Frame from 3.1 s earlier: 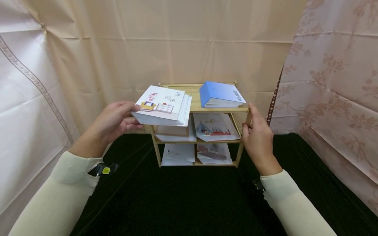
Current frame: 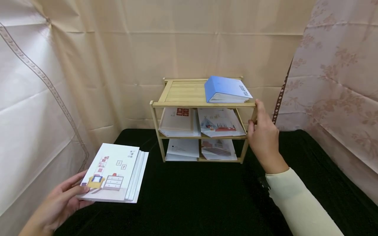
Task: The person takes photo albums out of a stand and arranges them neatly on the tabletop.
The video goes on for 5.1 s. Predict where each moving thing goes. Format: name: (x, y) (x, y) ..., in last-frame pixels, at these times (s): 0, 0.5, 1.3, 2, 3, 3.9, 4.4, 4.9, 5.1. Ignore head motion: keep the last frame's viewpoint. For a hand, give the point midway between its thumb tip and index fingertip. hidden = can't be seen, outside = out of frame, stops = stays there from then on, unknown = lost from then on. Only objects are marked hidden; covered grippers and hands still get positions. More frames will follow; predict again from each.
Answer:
white album with living room illustration: (113, 173) (110, 187) (111, 193) (113, 192) (115, 192) (119, 195) stops
left hand: (90, 179) (87, 191) (91, 197) (94, 199) (95, 191) (125, 153) (142, 137) (158, 122) (162, 119)

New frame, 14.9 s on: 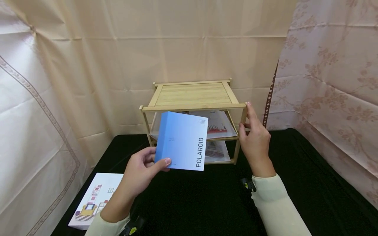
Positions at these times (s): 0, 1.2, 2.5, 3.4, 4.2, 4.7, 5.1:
blue Polaroid album: (182, 141) (167, 173) (150, 190) (149, 196) stops
left hand: (169, 154) (155, 183) (137, 199) (135, 207) (133, 214) stops

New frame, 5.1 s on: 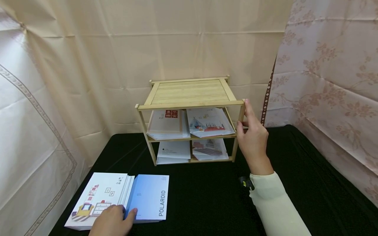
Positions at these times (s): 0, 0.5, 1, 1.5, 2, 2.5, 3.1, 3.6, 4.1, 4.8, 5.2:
left hand: (132, 217) (131, 214) (134, 206) (146, 187) (151, 168) (153, 152) (156, 144) (159, 141) (160, 141) (152, 139) (151, 138)

